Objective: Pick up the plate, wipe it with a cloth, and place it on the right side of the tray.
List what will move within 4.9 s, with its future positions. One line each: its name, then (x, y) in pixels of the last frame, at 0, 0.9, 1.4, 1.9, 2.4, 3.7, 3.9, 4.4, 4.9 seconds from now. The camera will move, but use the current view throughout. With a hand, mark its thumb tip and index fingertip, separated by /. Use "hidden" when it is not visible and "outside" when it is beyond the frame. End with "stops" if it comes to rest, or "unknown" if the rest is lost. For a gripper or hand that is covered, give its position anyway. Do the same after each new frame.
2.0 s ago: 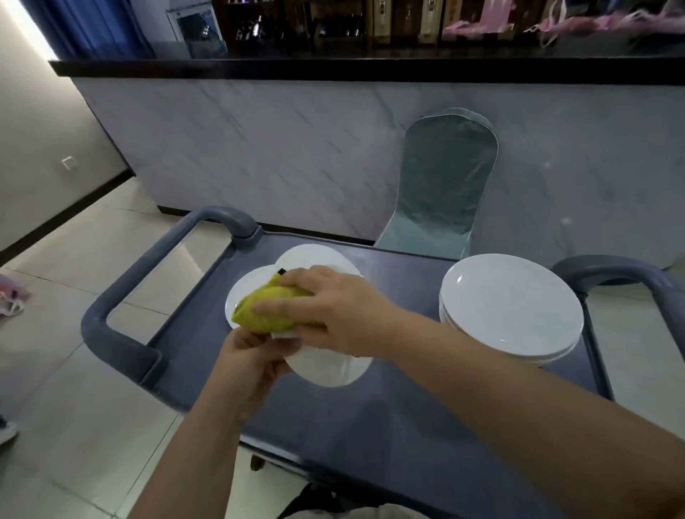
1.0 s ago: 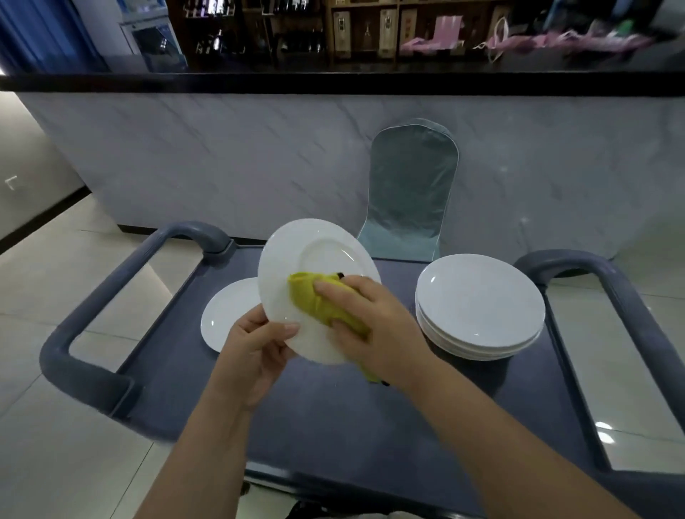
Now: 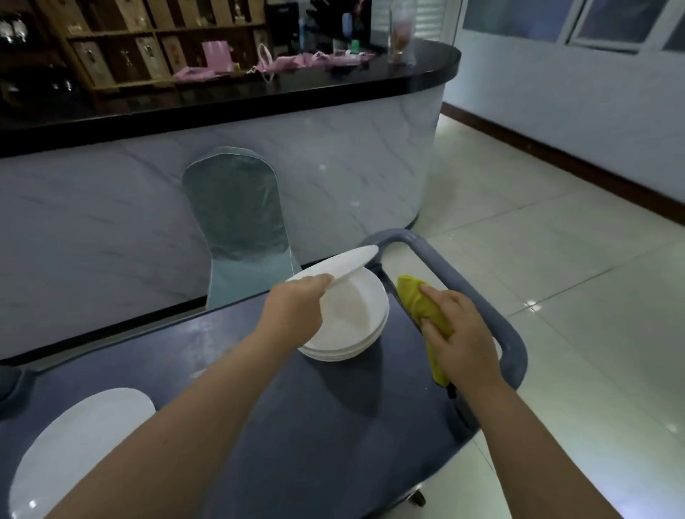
white plate: (333, 266) (343, 303) stops
white plate: (77, 452) (77, 452) (73, 455) (4, 442) (29, 456) (81, 457) (69, 469) (30, 518) outside
yellow cloth with black trim: (424, 314) (183, 408) (158, 422) (154, 405) (1, 508) (95, 474) (148, 455) (103, 381) (24, 443)
left hand: (304, 306)/(324, 288) (96, 466)/(86, 463) (32, 514)/(31, 506) outside outside (49, 500)/(40, 443) (16, 472)/(20, 453) (13, 472)/(4, 492) (2, 466)/outside
right hand: (425, 318)/(424, 283) (184, 409)/(169, 378) (158, 419)/(143, 394) (159, 405)/(141, 377) outside (105, 490)/(88, 447) (155, 461)/(154, 436) (131, 367)/(121, 357) (46, 439)/(44, 419)

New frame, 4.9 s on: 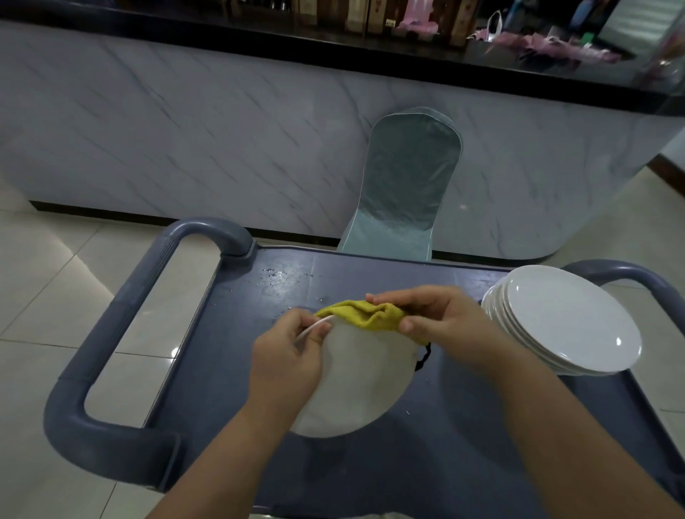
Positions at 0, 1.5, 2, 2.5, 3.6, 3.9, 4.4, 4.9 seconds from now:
white plate: (351, 375) (407, 307) (491, 347) (499, 325) (502, 327) (484, 356) (462, 322) (457, 353)
yellow cloth with black trim: (366, 316) (476, 307) (504, 296) (552, 302) (565, 293) (536, 330) (539, 339) (526, 358)
left hand: (327, 322)/(321, 335) (345, 264)/(341, 277) (483, 278)/(462, 283) (447, 272)/(453, 283) (441, 281)/(444, 308) (452, 304)/(451, 307) (410, 354)/(416, 353) (450, 342)/(450, 340)
right hand: (394, 322)/(376, 302) (454, 300)/(469, 293) (488, 301)/(497, 292) (532, 296)/(548, 292) (552, 288)/(554, 286) (517, 327)/(531, 323) (526, 325)/(535, 335) (531, 374)/(513, 351)

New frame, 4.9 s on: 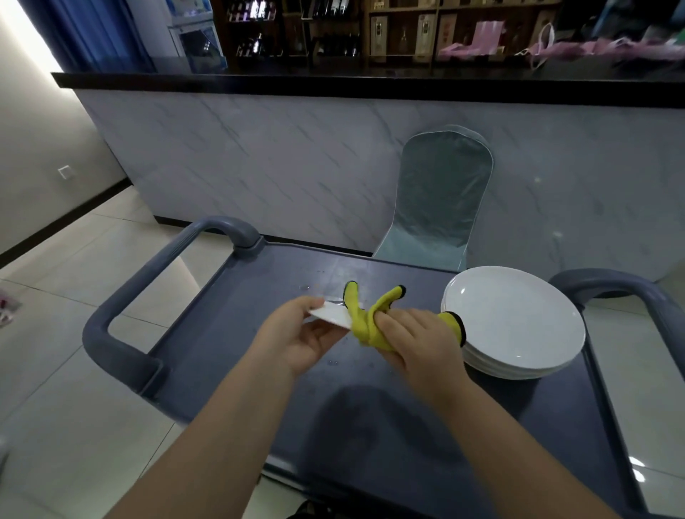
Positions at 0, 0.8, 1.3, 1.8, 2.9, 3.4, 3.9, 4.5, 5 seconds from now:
white plate: (337, 315) (329, 334) (345, 331) (340, 333) (347, 341) (338, 315) (341, 285) (312, 265) (320, 267)
yellow cloth with black trim: (380, 319) (340, 303) (329, 322) (363, 350) (303, 337) (391, 343) (344, 338) (345, 300) (373, 340)
left hand: (326, 302)/(334, 304) (313, 360)/(309, 327) (321, 360)/(316, 324) (323, 369)/(312, 327) (336, 369)/(321, 330) (324, 335)/(314, 316) (330, 312)/(324, 296) (290, 293)/(290, 263) (296, 276)/(304, 258)
right hand: (374, 329)/(378, 315) (323, 337)/(325, 297) (325, 347)/(318, 303) (369, 373)/(352, 336) (319, 352)/(292, 330) (392, 347)/(376, 327) (355, 361)/(334, 323) (348, 304)/(334, 280) (372, 350)/(360, 316)

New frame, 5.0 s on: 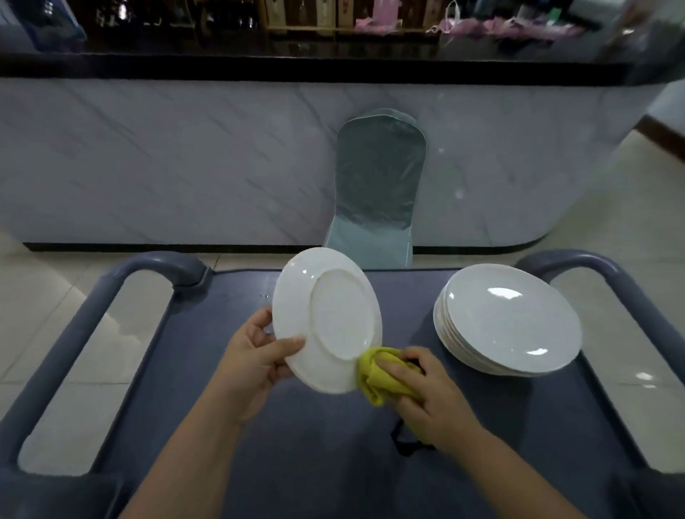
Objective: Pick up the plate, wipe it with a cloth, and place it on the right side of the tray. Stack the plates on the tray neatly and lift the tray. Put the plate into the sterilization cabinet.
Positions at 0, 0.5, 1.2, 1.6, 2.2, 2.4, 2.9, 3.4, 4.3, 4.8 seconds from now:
white plate: (326, 320) (515, 258) (510, 314) hidden hidden hidden hidden hidden hidden hidden
yellow cloth with black trim: (385, 376) (461, 446) (478, 457) (478, 457) (478, 457) (478, 457) (478, 457) (478, 457) hidden hidden
stack of white plates: (507, 322) (507, 322) (507, 322) (502, 312) (512, 315) (515, 314) (517, 317) (528, 294) outside hidden
left hand: (303, 342)/(299, 309) (476, 301)/(509, 284) (500, 344)/(515, 340) (461, 294)/(451, 304) (476, 289)/(459, 293) (478, 292)/(458, 290) (477, 296)/(464, 297) (481, 282)/(470, 279) outside unknown
right hand: (398, 395)/(376, 360) (474, 444)/(476, 406) (557, 352)/(565, 344) (551, 340)/(547, 349) (550, 342)/(549, 339) (551, 343)/(552, 339) (554, 344)/(550, 335) (581, 311)/(585, 300) outside unknown

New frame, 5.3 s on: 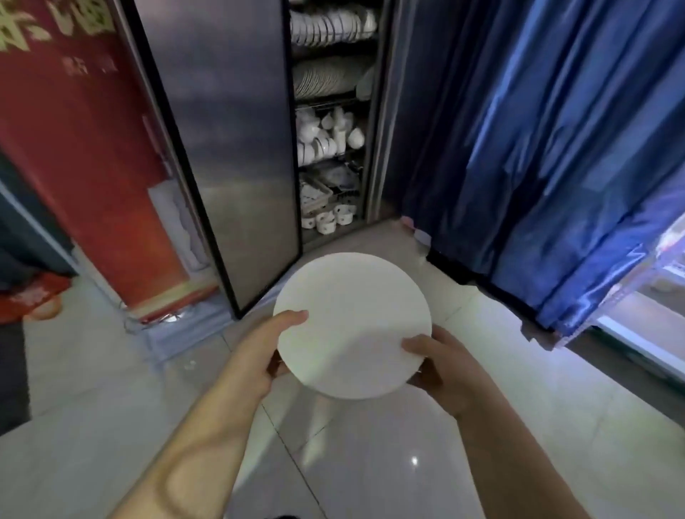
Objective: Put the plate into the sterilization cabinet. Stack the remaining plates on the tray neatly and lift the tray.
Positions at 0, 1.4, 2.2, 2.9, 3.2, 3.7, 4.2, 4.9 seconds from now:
stack of white plates: (352, 325) (351, 117) (350, 107) (349, 111) (348, 110) (346, 108) (346, 108) hidden
left hand: (307, 315)/(308, 315) (342, 85)/(341, 93) (340, 84)/(345, 87) (339, 88)/(340, 92) (335, 94)/(337, 91) (335, 86)/(334, 86) (325, 121)/(321, 125) (337, 257)/(326, 268)
right hand: (399, 345)/(398, 323) (373, 84)/(375, 83) (359, 76)/(371, 71) (354, 86)/(372, 77) (358, 87)/(370, 78) (346, 81)/(343, 75) (329, 120)/(321, 119) (326, 239)/(320, 249)

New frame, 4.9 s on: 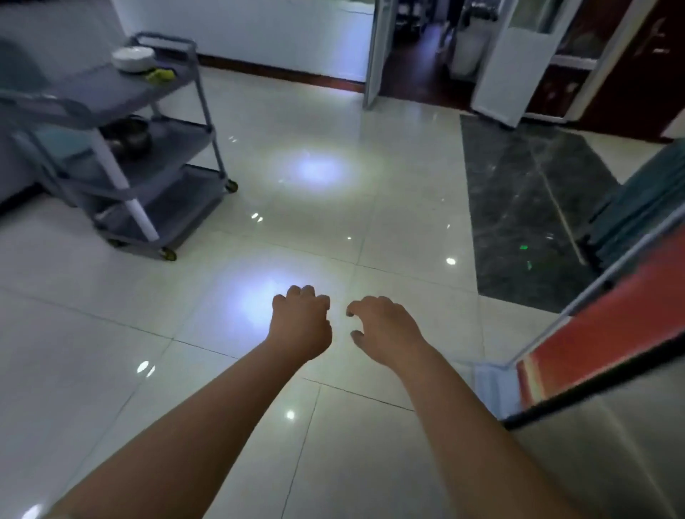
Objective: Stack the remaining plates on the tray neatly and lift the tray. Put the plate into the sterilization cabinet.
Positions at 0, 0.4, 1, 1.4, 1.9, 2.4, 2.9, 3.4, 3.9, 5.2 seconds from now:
stack of white plates: (134, 59) (134, 59) (134, 59) (134, 59) (134, 59) (134, 59) (140, 61) (141, 63) (116, 55) (176, 185)
left hand: (325, 316)/(326, 301) (245, 213)/(246, 209) (177, 109)/(175, 106) (176, 72)/(175, 71) (148, 47)/(146, 46) (129, 54)/(127, 58) (120, 58)/(124, 66) (131, 63)/(130, 70) (112, 51)/(107, 63) (205, 168)/(204, 171)
right hand: (352, 322)/(346, 304) (268, 212)/(261, 206) (198, 111)/(192, 107) (191, 78)/(187, 76) (170, 43)/(162, 39) (157, 48)/(157, 47) (148, 48)/(152, 56) (153, 56)/(152, 61) (123, 45)/(118, 47) (126, 176)/(133, 182)

